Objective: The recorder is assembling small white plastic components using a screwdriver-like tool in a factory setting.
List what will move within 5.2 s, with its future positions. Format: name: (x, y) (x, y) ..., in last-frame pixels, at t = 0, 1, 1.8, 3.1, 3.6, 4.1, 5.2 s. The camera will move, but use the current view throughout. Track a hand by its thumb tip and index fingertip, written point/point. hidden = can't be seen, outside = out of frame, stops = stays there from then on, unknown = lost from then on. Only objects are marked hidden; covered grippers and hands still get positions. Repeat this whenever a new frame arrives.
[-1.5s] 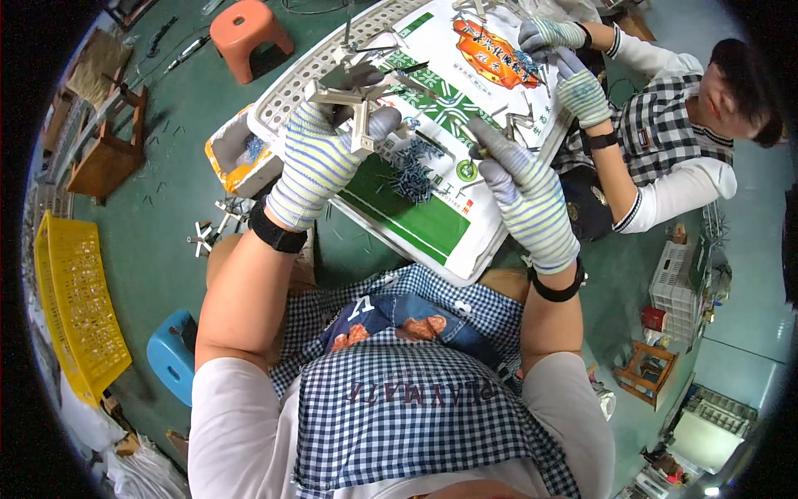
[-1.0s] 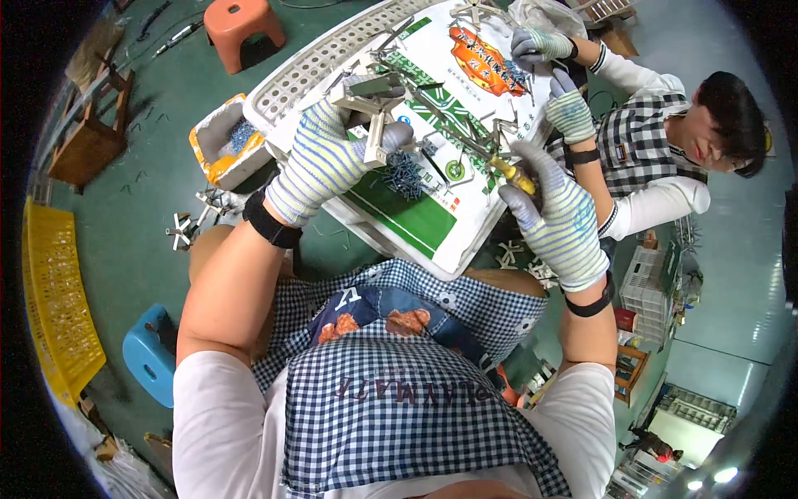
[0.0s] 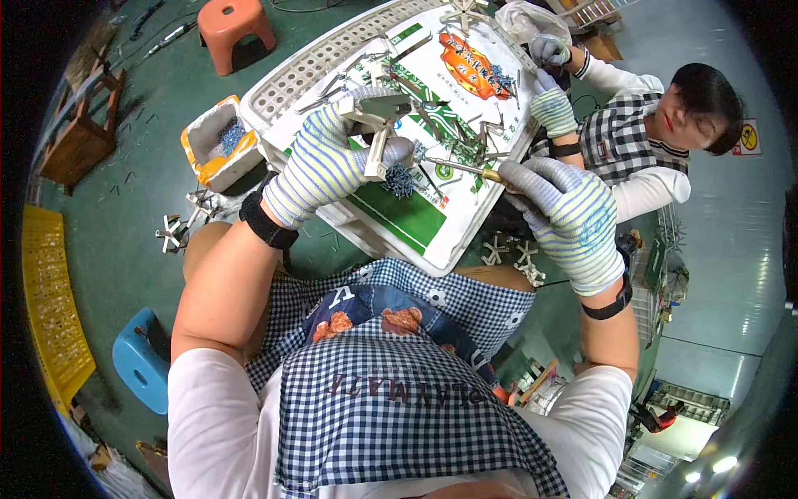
yellow-handled screwdriver: (484, 173) (483, 199) (465, 214) (408, 76) (431, 85) (458, 103) (456, 106)
white plastic star-shaped bracket: (375, 122) (390, 158) (376, 169) (282, 72) (301, 75) (325, 95) (361, 113)
bent metal strip: hidden hidden hidden (396, 80) (406, 71) (399, 125) (400, 145)
left hand: (408, 153)/(397, 112) (414, 190)/(412, 144) (400, 200)/(395, 160) (333, 74)/(309, 57) (340, 82)/(316, 52) (353, 112)/(334, 68) (383, 142)/(395, 101)
right hand: (523, 200)/(510, 166) (522, 227)/(514, 189) (510, 242)/(505, 209) (395, 89)/(416, 87) (411, 100)/(412, 103) (415, 136)/(400, 148) (422, 140)/(414, 142)

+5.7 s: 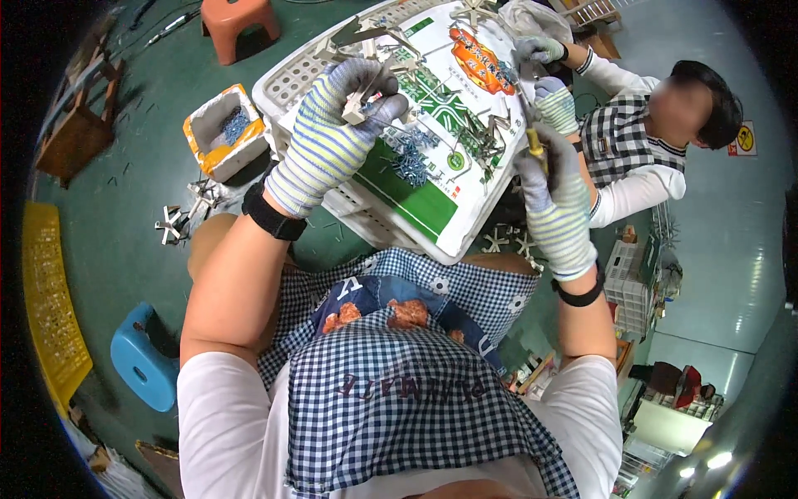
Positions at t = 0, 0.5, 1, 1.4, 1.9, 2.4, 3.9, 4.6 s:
yellow-handled screwdriver: (531, 132) (498, 150) (495, 151) (493, 154) (488, 168) (481, 181) (465, 192) (462, 199)
white plastic star-shaped bracket: (359, 90) (373, 100) (372, 101) (384, 114) (386, 116) (397, 131) (387, 141) (390, 142)
bent metal strip: (408, 114) (395, 94) (417, 130) (434, 160) (432, 160) (414, 188) (410, 187) (416, 191)
left hand: (402, 107)/(389, 84) (409, 126)/(396, 107) (398, 125)/(396, 107) (410, 135)/(408, 124) (408, 140)/(414, 129) (416, 152)/(425, 140) (401, 163)/(409, 147) (399, 165)/(405, 153)
right hand: (523, 161)/(530, 132) (521, 181)/(515, 146) (520, 183)/(510, 142) (527, 187)/(512, 147) (518, 198)/(517, 165) (511, 201)/(502, 181) (489, 220)/(487, 196) (481, 220)/(480, 208)

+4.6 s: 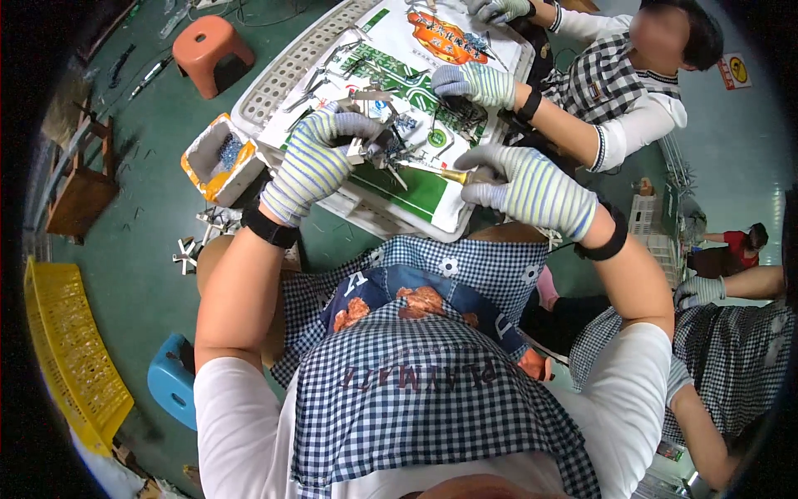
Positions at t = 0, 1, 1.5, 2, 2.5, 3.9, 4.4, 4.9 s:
yellow-handled screwdriver: (444, 173) hidden hidden hidden (455, 119) hidden (552, 186) (429, 185)
white plastic star-shaped bracket: (359, 132) (155, 133) (122, 264) (162, 310) (188, 320) hidden hidden hidden
left hand: (373, 153)/(376, 140) (192, 125)/(192, 106) (139, 253)/(129, 245) (175, 291)/(165, 286) (193, 313)/(189, 309) (203, 232)/(189, 237) (191, 78)/(156, 43) (296, 61)/(281, 32)
right hand: (466, 190)/(467, 179) (442, 99)/(430, 105) (412, 102)/(396, 106) (393, 93)/(395, 98) (473, 122)/(456, 121) (506, 173)/(495, 139) (541, 199)/(547, 175) (453, 188)/(440, 174)

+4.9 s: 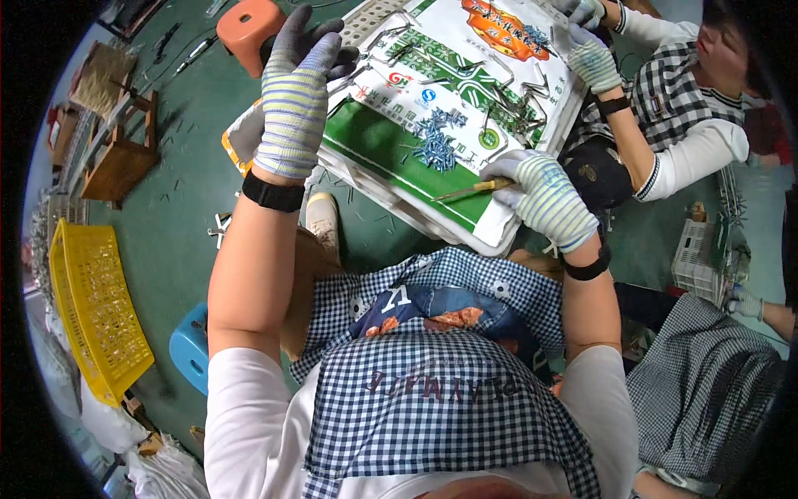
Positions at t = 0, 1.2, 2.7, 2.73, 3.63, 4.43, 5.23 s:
yellow-handled screwdriver: (478, 187) (453, 189) (443, 187) (444, 186) (452, 174) (504, 77) (468, 79)
white plastic star-shaped bracket: hidden hidden hidden hidden hidden (308, 32) (386, 67)
left hand: (331, 41)/(316, 12) (434, 83)/(431, 65) (421, 56)/(418, 38) (429, 55)/(426, 36) outside (266, 31)/(313, 13) (374, 44)/(393, 43)
right hand: (504, 193)/(491, 176) (483, 203)/(470, 180) (469, 204)/(460, 182) (471, 203)/(462, 182) (471, 189)/(465, 171) (495, 90)/(500, 82) (465, 92)/(471, 80)

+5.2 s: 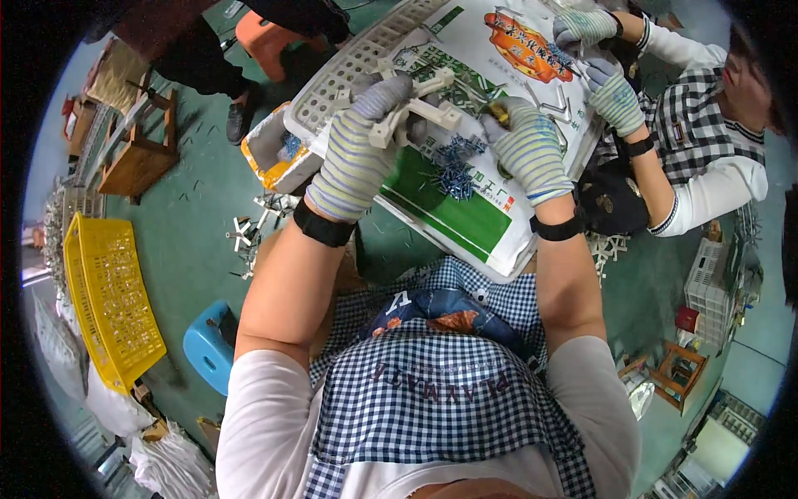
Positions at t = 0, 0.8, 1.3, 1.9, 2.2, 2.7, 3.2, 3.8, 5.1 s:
yellow-handled screwdriver: (491, 106) (513, 124) (509, 131) (528, 164) (488, 210) (479, 235) (492, 227) (512, 231) (516, 250)
white plastic star-shaped bracket: (409, 105) (449, 131) (448, 130) (451, 189) (443, 245) (446, 257) (459, 260) (454, 273) (441, 258)
bent metal strip: hidden (491, 87) (490, 95) (500, 160) hidden hidden hidden hidden (486, 247)
left hand: (398, 82)/(417, 78) (463, 121)/(461, 114) (460, 120)/(460, 116) (466, 184)/(460, 151) (457, 241)/(449, 217) (461, 258)/(454, 236) (467, 257)/(474, 257) (472, 282)/(475, 273) (459, 261)/(459, 270)
right hand: (488, 120)/(495, 107) (500, 136)/(506, 111) (496, 134)/(500, 116) (498, 183)/(505, 159) (486, 234)/(486, 207) (480, 254)/(481, 232) (486, 246)/(491, 229) (492, 262)/(492, 247) (541, 272)/(524, 241)

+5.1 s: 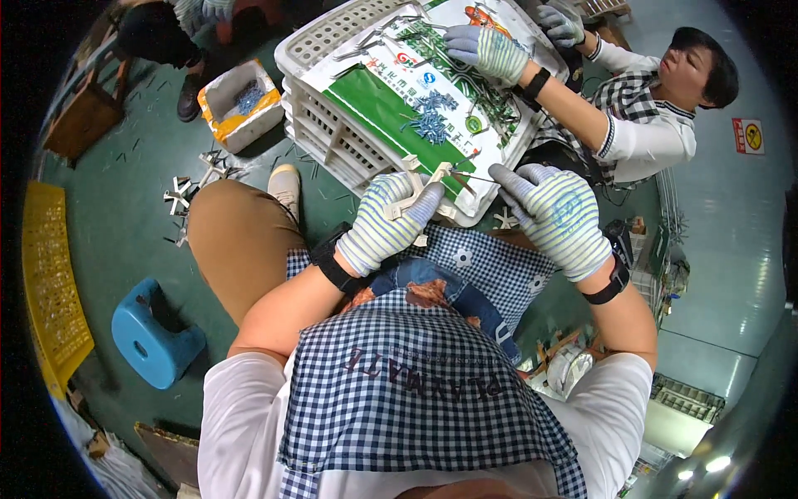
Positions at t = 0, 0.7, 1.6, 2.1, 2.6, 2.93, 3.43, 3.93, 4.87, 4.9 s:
yellow-handled screwdriver: (494, 181) (489, 189) (487, 203) (488, 208) (488, 202) (497, 180) (509, 148) (471, 113) (468, 124) (476, 117)
white plastic star-shaped bracket: (418, 193) (425, 205) (423, 211) (426, 217) (423, 212) (425, 221) (338, 123) outside (410, 44) (406, 42)
bent metal strip: (463, 182) (468, 184) (469, 197) (468, 203) (466, 204) hidden hidden hidden hidden hidden
left hand: (437, 195)/(434, 206) (441, 199)/(422, 210) (442, 211)/(422, 212) (444, 218)/(426, 216) (442, 215)/(419, 220) (438, 224)/(422, 219) (368, 121)/(365, 123) outside (428, 30)/(428, 32) (425, 29)/(426, 31)
right hand: (516, 201)/(501, 172) (505, 205)/(496, 195) (495, 214)/(494, 226) (500, 215)/(503, 207) (497, 221)/(501, 204) (485, 223)/(486, 242) (519, 160)/(509, 149) (458, 123)/(455, 115) (453, 127)/(453, 121) (461, 115)/(459, 112)

